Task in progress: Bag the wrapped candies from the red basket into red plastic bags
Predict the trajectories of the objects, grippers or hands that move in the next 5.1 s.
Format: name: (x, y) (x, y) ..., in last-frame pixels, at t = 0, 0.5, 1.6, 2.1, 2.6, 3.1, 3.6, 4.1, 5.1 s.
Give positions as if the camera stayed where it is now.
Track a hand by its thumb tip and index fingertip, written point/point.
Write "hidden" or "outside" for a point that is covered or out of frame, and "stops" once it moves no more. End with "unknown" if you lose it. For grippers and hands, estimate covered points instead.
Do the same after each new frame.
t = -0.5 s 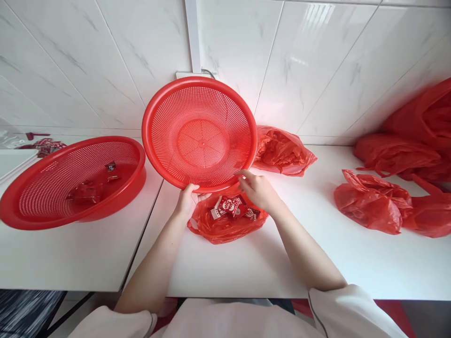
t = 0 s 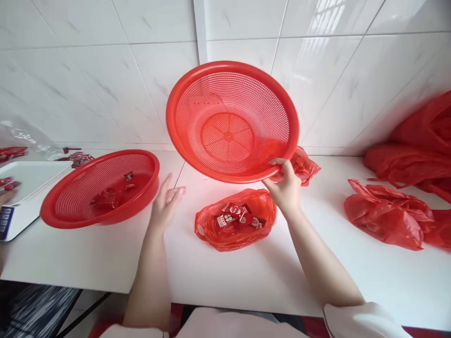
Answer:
red plastic basket with sticker: (232, 122) (335, 61) (25, 308) (84, 220) (105, 196) stops
red plastic basket: (103, 188) hidden hidden (202, 161) stops
red plastic bag: (235, 221) (235, 221) (235, 221) (235, 221) (235, 221) (239, 222) (245, 219) (243, 235) (231, 207)
right hand: (261, 175)/(270, 165) (320, 161)/(343, 149) (192, 235)/(187, 217) (142, 220)/(144, 205) (211, 202)/(207, 196) (276, 196)/(269, 193) (290, 185)/(291, 188) (248, 175)/(245, 180) (258, 191)/(248, 191)

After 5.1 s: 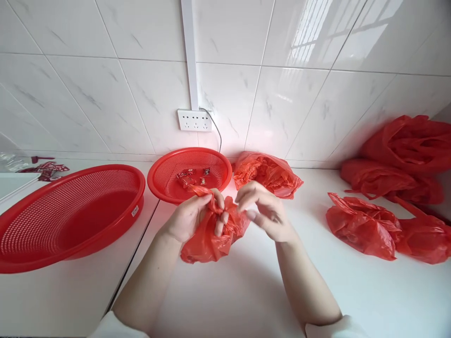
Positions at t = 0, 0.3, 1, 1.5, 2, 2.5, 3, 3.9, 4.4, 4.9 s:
red plastic bag: (213, 235) (228, 220) (242, 206) (238, 230) (273, 241) (419, 255) (417, 260) stops
red plastic bag: hidden hidden hidden hidden hidden hidden (265, 177) (238, 199) (226, 200) (242, 204)
left hand: (214, 194)/(220, 209) (222, 212)/(228, 214) (193, 194)/(192, 209) (210, 203)/(216, 207) (211, 199)/(216, 192) (216, 202)/(218, 198) (218, 206)/(221, 204) (226, 193)/(229, 195) (211, 180)/(217, 184) (210, 202)/(209, 201)
right hand: (244, 211)/(233, 211) (231, 191)/(218, 185) (282, 172)/(279, 180) (263, 206)/(255, 198) (281, 229)/(280, 231) (378, 225)/(368, 222) (276, 181)/(270, 170) (252, 186)/(248, 191) (247, 195)/(238, 180) (283, 179)/(278, 177)

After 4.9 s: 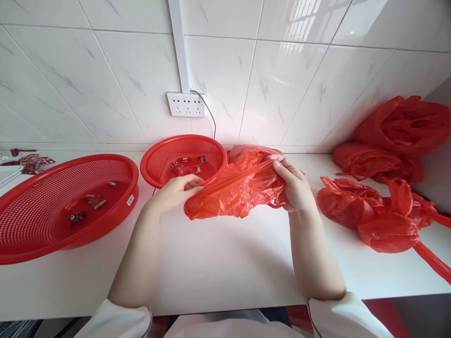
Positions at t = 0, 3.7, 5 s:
red plastic basket: (184, 161) (184, 161) (198, 142)
red plastic bag: (236, 189) (212, 231) (222, 226)
left hand: (204, 188)/(203, 188) (185, 189)/(194, 201) (199, 200)/(205, 195)
right hand: (275, 162)/(271, 161) (232, 227)/(224, 210) (232, 194)/(228, 188)

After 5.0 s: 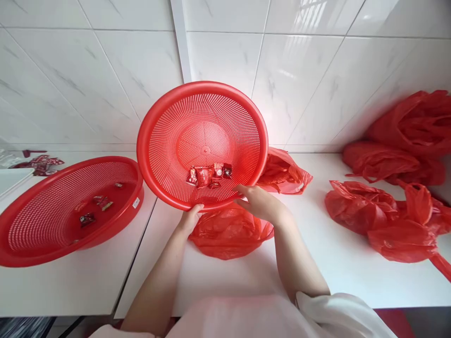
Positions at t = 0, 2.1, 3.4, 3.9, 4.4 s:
red plastic basket: (202, 146) hidden (216, 148) (202, 149) (221, 148)
small red wrapped candy: (215, 183) (217, 189) (223, 216) stops
dark wrapped candy: (227, 171) (227, 171) hidden (227, 194) (219, 226)
right hand: (238, 200)/(233, 192) (214, 199)/(215, 185) (218, 195)/(225, 175) (226, 198)/(219, 193) (206, 207)/(206, 181)

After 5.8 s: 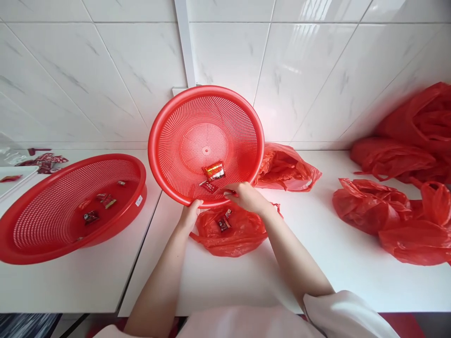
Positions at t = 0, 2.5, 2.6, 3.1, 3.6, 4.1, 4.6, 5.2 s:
red plastic basket: (206, 146) (203, 142) (203, 142) (204, 142) (204, 141) (227, 144) (210, 156) (194, 165)
small round-patterned red candy: (230, 193) (234, 225) (234, 225) (234, 225) hidden hidden hidden hidden
red and white wrapped candy: (209, 187) (229, 189) (230, 191) (231, 193) (236, 225) stops
red and yellow candy packet: (214, 170) (214, 170) (214, 170) (214, 170) (214, 170) (223, 176) (226, 195) (237, 178)
left hand: (203, 201)/(208, 194) (203, 199)/(204, 196) (203, 199)/(205, 195) (204, 199)/(206, 194) (204, 200)/(208, 195) (209, 204)/(212, 198) (196, 197)/(199, 192) (178, 187)/(179, 187)
right hand: (227, 196)/(221, 195) (230, 184)/(232, 188) (230, 185)/(233, 186) (230, 188)/(233, 185) (231, 204)/(234, 208) (219, 195)/(224, 171) (224, 201)/(214, 193) (234, 181)/(233, 177)

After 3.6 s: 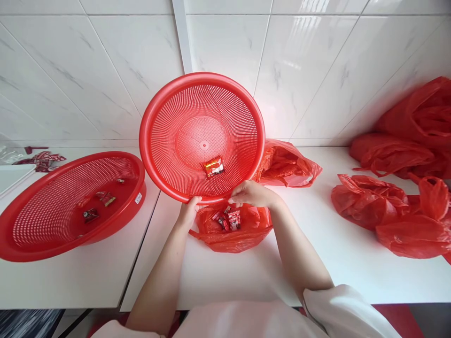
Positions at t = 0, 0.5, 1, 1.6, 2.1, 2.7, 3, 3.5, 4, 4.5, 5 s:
red plastic basket: (202, 138) (226, 141) (208, 153) (192, 162) stops
red and yellow candy packet: (214, 167) (222, 173) (225, 192) (236, 174) (214, 191) (210, 188) (209, 190) (218, 199) (226, 198) (221, 192) (220, 197)
left hand: (203, 197)/(207, 192) (208, 201)/(211, 195) (195, 194)/(198, 189) (177, 184)/(178, 184) (203, 191)/(220, 200) (211, 199)/(215, 204) (211, 197)/(215, 200) (223, 206)/(223, 204) (221, 206)/(223, 207) (220, 201)/(217, 196) (216, 200)/(216, 200)
right hand: (230, 200)/(233, 204) (219, 192)/(223, 168) (223, 198)/(214, 190) (233, 178)/(232, 174) (226, 190)/(213, 189) (223, 186)/(228, 195) (219, 194)/(229, 200) (221, 193)/(226, 195) (228, 188)/(231, 194) (220, 193)/(221, 197) (220, 187)/(225, 192)

